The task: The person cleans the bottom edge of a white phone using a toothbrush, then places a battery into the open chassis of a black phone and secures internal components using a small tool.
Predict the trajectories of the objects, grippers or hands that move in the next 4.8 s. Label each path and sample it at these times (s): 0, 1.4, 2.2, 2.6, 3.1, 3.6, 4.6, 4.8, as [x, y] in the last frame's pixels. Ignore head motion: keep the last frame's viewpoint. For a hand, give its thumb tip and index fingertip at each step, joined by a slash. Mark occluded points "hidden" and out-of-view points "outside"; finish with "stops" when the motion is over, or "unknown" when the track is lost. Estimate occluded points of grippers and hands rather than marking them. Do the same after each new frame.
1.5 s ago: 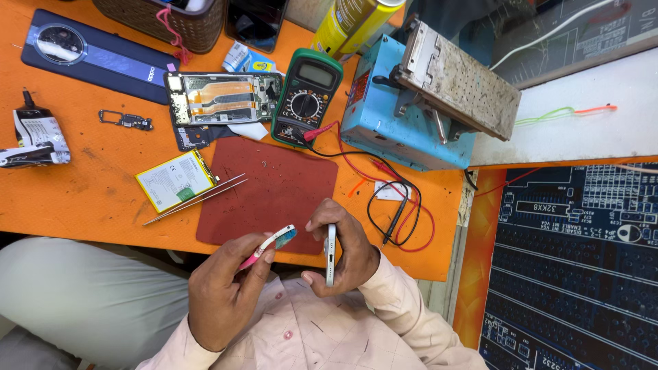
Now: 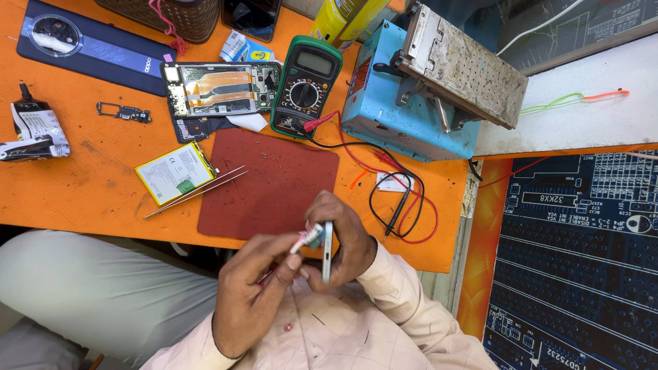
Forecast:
pink and white toothbrush: [295, 248] [252, 204] [261, 178] outside outside outside [222, 212] [243, 223]
white phone: [327, 252] [308, 197] [316, 200] [322, 194] [322, 194] [322, 194] [301, 198] [302, 203]
left hand: [294, 262]/[300, 239] [269, 200]/[261, 174] [267, 191]/[271, 148] outside outside outside [221, 226]/[218, 190] [242, 239]/[243, 200]
right hand: [301, 264]/[312, 225] [300, 225]/[311, 173] [322, 199]/[334, 165] outside [413, 7]/outside [414, 10]/outside [306, 219]/[293, 174] [308, 226]/[290, 172]

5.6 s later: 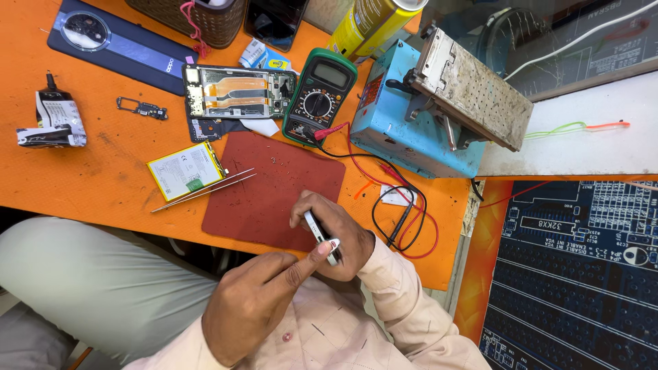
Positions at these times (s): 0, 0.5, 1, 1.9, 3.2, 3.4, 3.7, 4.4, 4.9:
pink and white toothbrush: [331, 246] [336, 245] [340, 252] [352, 267] [299, 265] [295, 273] [301, 264] [347, 249] [352, 263]
white phone: [321, 236] [319, 233] [321, 234] [325, 240] [337, 255] stops
left hand: [294, 281]/[325, 246] [297, 281]/[329, 246] [299, 285]/[333, 252] [301, 301]/[344, 264] [294, 289]/[323, 253] [292, 289]/[324, 260] [296, 281]/[328, 250] [302, 283]/[337, 250] [305, 293]/[339, 261]
right hand: [307, 253]/[298, 220] [306, 254]/[297, 223] [310, 255]/[298, 223] [323, 260]/[302, 229] [333, 262]/[310, 223] [340, 262]/[319, 237] [332, 261]/[316, 240] [331, 264]/[319, 242] [337, 270]/[322, 242]

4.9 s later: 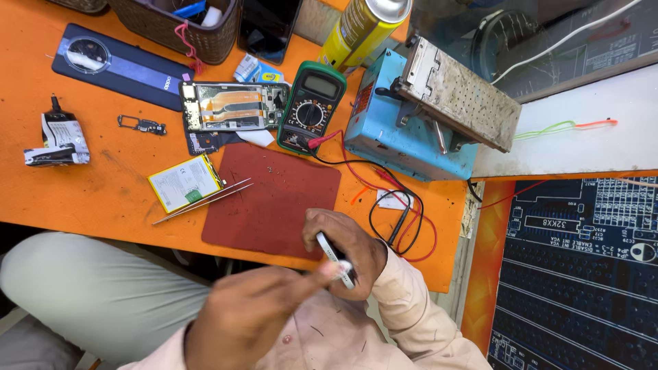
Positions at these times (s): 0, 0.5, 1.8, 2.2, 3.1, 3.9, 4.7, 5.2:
pink and white toothbrush: [342, 266] [292, 289] [291, 302] [309, 290] [307, 285] [313, 233] [305, 264] [300, 264]
white phone: [335, 259] [334, 264] [332, 257] [328, 255] [326, 249] [317, 222] stops
left hand: [298, 297]/[328, 263] [297, 306]/[317, 276] [300, 308]/[327, 284] [308, 308]/[336, 287] [305, 303]/[338, 273] [286, 261]/[305, 226] [304, 273]/[330, 254] [295, 275]/[326, 254]
right hand: [331, 274]/[315, 247] [331, 278]/[315, 253] [317, 275]/[312, 242] [321, 274]/[310, 241] [313, 268]/[309, 239] [312, 237]/[300, 210] [310, 245]/[300, 213] [305, 249]/[299, 214]

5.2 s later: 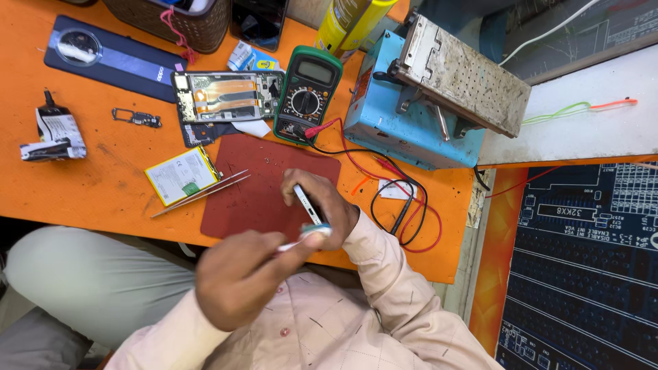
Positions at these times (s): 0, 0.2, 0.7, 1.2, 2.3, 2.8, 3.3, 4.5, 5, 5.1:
pink and white toothbrush: [288, 247] [278, 234] [284, 238] [298, 239] [286, 230] [286, 229] [293, 235] [281, 223] [286, 225] [298, 194]
left hand: [284, 258]/[313, 236] [273, 246]/[300, 220] [285, 256]/[304, 229] [294, 257]/[325, 225] [282, 242]/[309, 215] [281, 244]/[307, 215] [286, 249]/[321, 220] [274, 238]/[305, 207] [278, 238]/[309, 208] [266, 233]/[289, 201]
right hand: [298, 233]/[291, 198] [300, 230]/[291, 199] [299, 235]/[294, 200] [298, 230]/[292, 201] [305, 236]/[295, 202] [301, 223]/[294, 202] [295, 233]/[293, 206] [315, 235]/[296, 209] stops

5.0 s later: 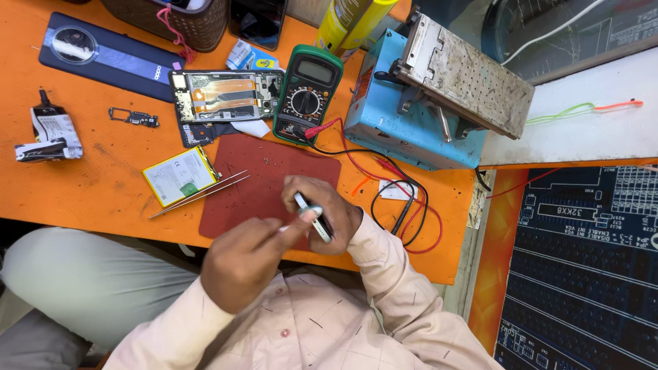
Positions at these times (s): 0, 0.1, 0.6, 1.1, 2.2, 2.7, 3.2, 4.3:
pink and white toothbrush: [285, 228] [297, 197] [278, 225] [284, 225] [232, 116] outside outside [315, 195]
white phone: [315, 218] [315, 219] [315, 217] [315, 217] [342, 202] [398, 9] [395, 6] [333, 209]
left hand: [277, 240]/[308, 211] [265, 236]/[288, 204] [272, 241]/[303, 210] [274, 241]/[305, 212] [234, 135]/[234, 86] outside outside [277, 229]/[298, 188]
right hand: [313, 233]/[295, 207] [313, 234]/[292, 207] [314, 235]/[295, 207] [313, 233]/[296, 209] [325, 214]/[328, 179] [400, 41]/outside [391, 39]/outside [330, 221]/[318, 190]

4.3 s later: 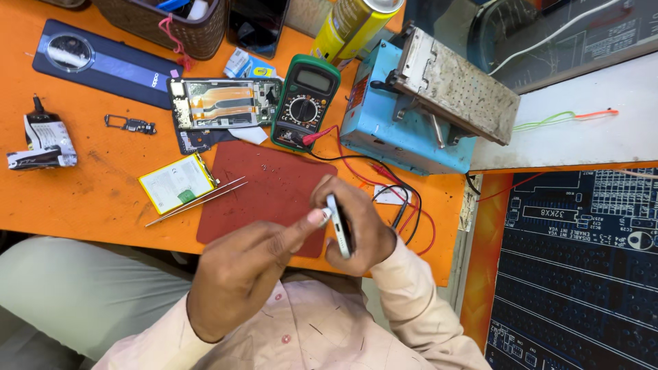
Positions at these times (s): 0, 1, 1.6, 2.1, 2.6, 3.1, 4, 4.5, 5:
pink and white toothbrush: [324, 215] [307, 238] [301, 268] [330, 252] [307, 270] [307, 272] [323, 256] [316, 258] [296, 286]
white phone: [339, 226] [329, 241] [325, 233] [325, 236] [323, 235] [322, 236] [327, 247] stops
left hand: [286, 249]/[308, 209] [279, 265]/[295, 235] [292, 285]/[317, 262] [291, 287]/[311, 256] [297, 286]/[322, 263] [296, 298]/[323, 273] [290, 286]/[311, 252] [289, 287]/[313, 257] [299, 312]/[328, 273]
right hand: [336, 238]/[324, 208] [327, 257]/[311, 228] [309, 255]/[309, 226] [309, 259]/[310, 228] [307, 260]/[308, 229] [308, 261]/[306, 230] [323, 263]/[310, 237] [307, 263]/[308, 232] [309, 260]/[308, 231]

